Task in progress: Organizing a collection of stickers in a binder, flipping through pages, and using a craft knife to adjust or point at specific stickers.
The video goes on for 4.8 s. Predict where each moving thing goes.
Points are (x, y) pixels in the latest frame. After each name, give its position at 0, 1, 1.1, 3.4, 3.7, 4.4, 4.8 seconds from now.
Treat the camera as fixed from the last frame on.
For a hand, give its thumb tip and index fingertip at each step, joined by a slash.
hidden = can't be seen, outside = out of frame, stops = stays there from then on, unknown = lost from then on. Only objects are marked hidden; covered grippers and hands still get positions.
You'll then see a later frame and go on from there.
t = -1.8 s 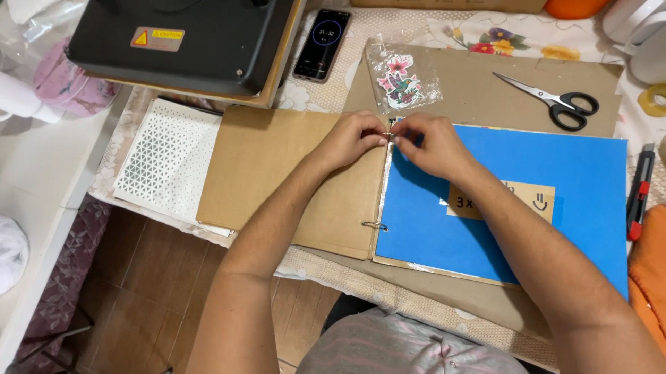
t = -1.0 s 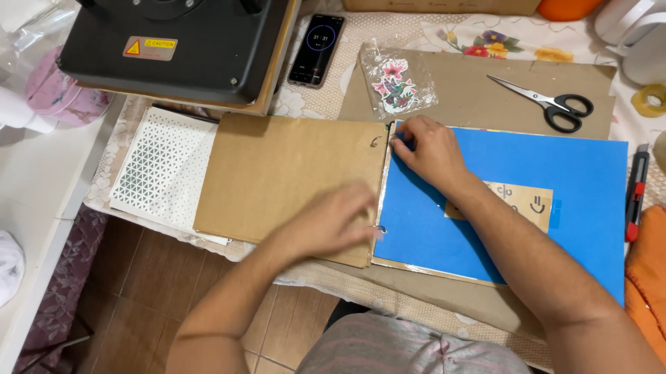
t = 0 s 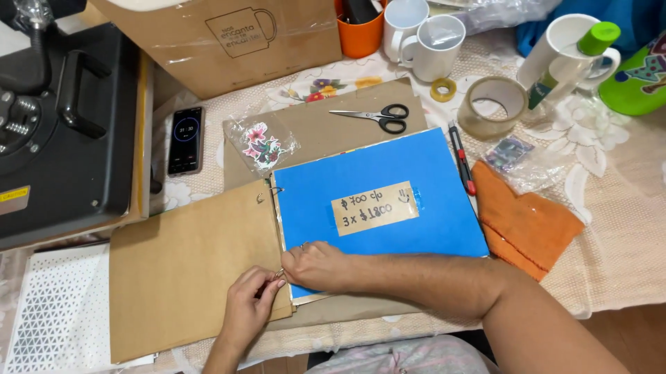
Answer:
brown sticker page with Nets logos and patterned strip: hidden hidden hidden hidden (428, 32) (335, 61) (267, 67)
colorful sticker page with Pokémon and Yerba logos: hidden hidden hidden hidden (571, 19) (484, 65) (443, 92)
cardboard ring binder with blue page: (281, 239) (289, 235) (290, 229) (290, 257) stops
left hand: (282, 279)/(278, 285) (288, 274)/(286, 274) (290, 272)/(286, 271) (384, 146)/(353, 94) (428, 124)/(373, 61) (329, 89)/(340, 104) (277, 90)/(278, 101)

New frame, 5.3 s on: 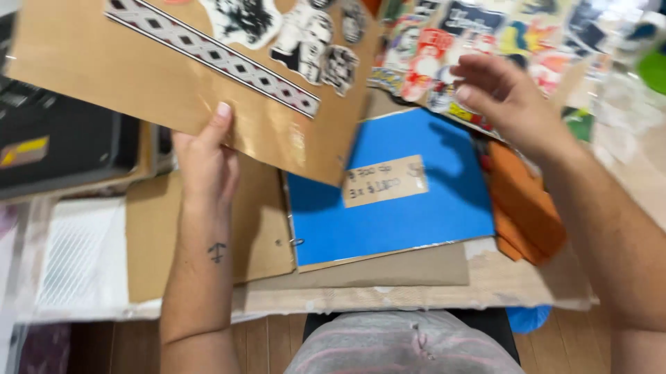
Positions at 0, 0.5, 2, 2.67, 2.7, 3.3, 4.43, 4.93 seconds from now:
brown sticker page with Nets logos and patterned strip: (198, 68) (201, 227) (203, 234) (208, 227) (208, 227) (199, 235) (207, 227) (224, 235)
left hand: (226, 109)/(196, 84) (202, 282)/(176, 272) (291, 271)/(295, 256) (288, 270)/(288, 260) (286, 270)/(287, 261) (285, 264)/(287, 257) (296, 291)/(284, 257) (285, 162)/(285, 142)
right hand: (460, 95)/(461, 62) (295, 169)/(296, 168) (274, 162)/(276, 161) (282, 164)/(283, 155) (282, 164)/(282, 153) (292, 151)/(290, 128) (500, 159)/(510, 167) unknown

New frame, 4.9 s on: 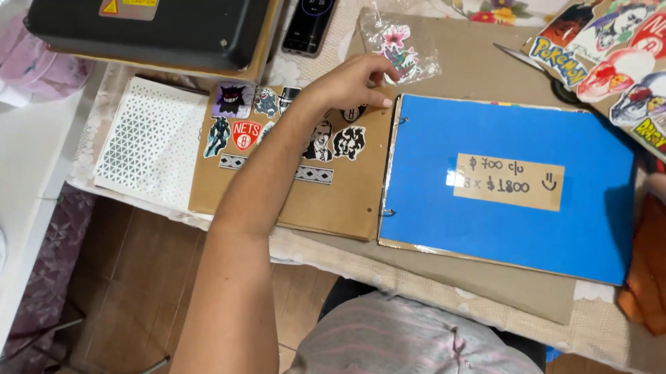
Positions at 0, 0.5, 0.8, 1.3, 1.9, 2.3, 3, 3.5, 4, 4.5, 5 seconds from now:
brown sticker page with Nets logos and patterned strip: (297, 161) (315, 165) (338, 169) (363, 179) (390, 163) (390, 164) (393, 167) (396, 165) (400, 158) (405, 163) (401, 157)
black and red craft knife: hidden (592, 194) (492, 173) (523, 181) (561, 195) (548, 197) (543, 200) (588, 200) (552, 209) (583, 259) (555, 290)
left hand: (390, 105)/(397, 84) (405, 104)/(396, 93) (445, 122)/(440, 119) (474, 157)/(475, 152) (508, 175)/(514, 171) (509, 177)/(514, 171) (510, 175)/(516, 175) (523, 152)/(545, 128) (438, 272)/(448, 279) (464, 245)/(473, 234) (463, 242)/(456, 229)

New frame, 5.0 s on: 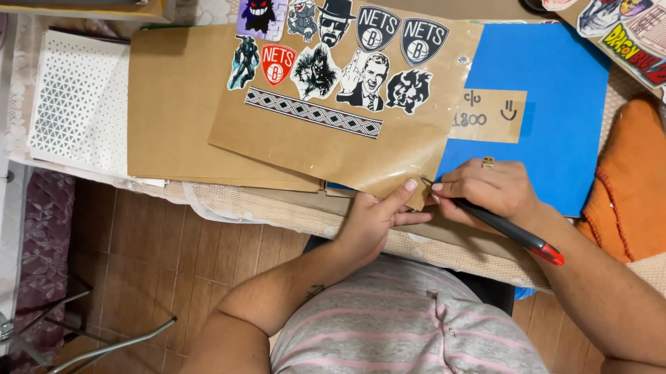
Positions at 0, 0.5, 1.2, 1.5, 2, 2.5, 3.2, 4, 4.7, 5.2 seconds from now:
brown sticker page with Nets logos and patterned strip: (346, 93) (342, 98) (345, 99) (345, 97) (184, 151) (233, 134) (235, 140) (222, 128) (237, 121) (226, 112)
black and red craft knife: (499, 223) (495, 228) (497, 225) (575, 159) (341, 63) stops
left hand: (415, 182)/(412, 170) (416, 188)/(412, 172) (417, 189)/(412, 171) (406, 191)/(418, 177) (217, 212)/(163, 162) (308, 213)/(308, 184) (321, 207)/(324, 220) (281, 197)/(278, 175) (199, 183)/(206, 174) (180, 165)/(172, 150)
right hand: (435, 193)/(440, 196) (433, 198)/(439, 201) (433, 198)/(436, 201) (501, 137)/(500, 140) (490, 33)/(426, 73) (311, 45)/(312, 40) (322, 59)/(318, 51) (288, 42)/(288, 30) (314, 34)/(315, 27) (321, 36)/(327, 14)

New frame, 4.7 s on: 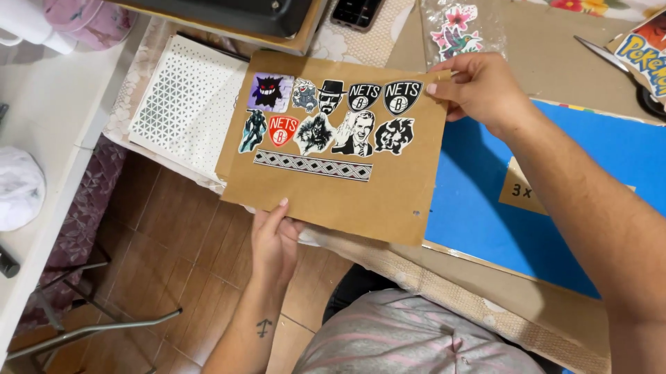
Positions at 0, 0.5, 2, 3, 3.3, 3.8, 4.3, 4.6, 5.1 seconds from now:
brown sticker page with Nets logos and patterned strip: (335, 151) (324, 140) (328, 134) (325, 136) (324, 137) (321, 134) (325, 132) (326, 134) (336, 136)
left hand: (283, 200)/(288, 191) (271, 179)/(262, 162) (239, 161)/(235, 154) (237, 160)/(232, 153) (237, 163)/(227, 155) (235, 154)/(217, 143) (340, 203)/(309, 168) (388, 211)/(390, 191) (408, 202)/(411, 198)
right hand: (428, 89)/(428, 82) (431, 90)/(435, 70) (437, 87)/(443, 85) (433, 107)/(433, 97) (433, 105)/(440, 71) (428, 96)/(428, 94) (424, 135)/(430, 116) (425, 213)/(425, 203) (423, 208)/(417, 206)

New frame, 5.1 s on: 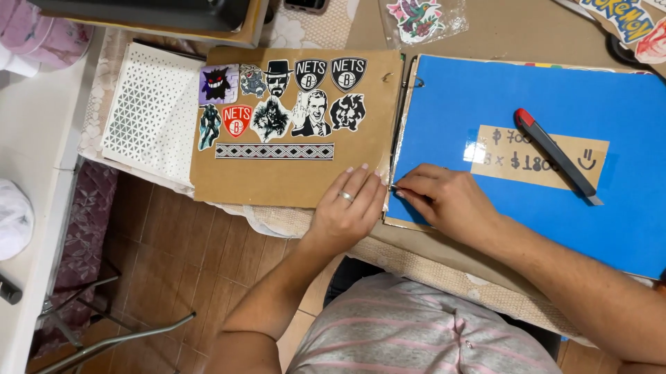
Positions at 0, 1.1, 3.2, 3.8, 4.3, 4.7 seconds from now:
colorful sticker page with Pokémon and Yerba logos: (630, 21) (630, 21) (630, 21) outside outside outside
left hand: (381, 188)/(385, 184) (363, 215)/(355, 187) (522, 27)/outside outside outside unknown
right hand: (401, 192)/(395, 191) (403, 193)/(397, 189) outside outside outside outside

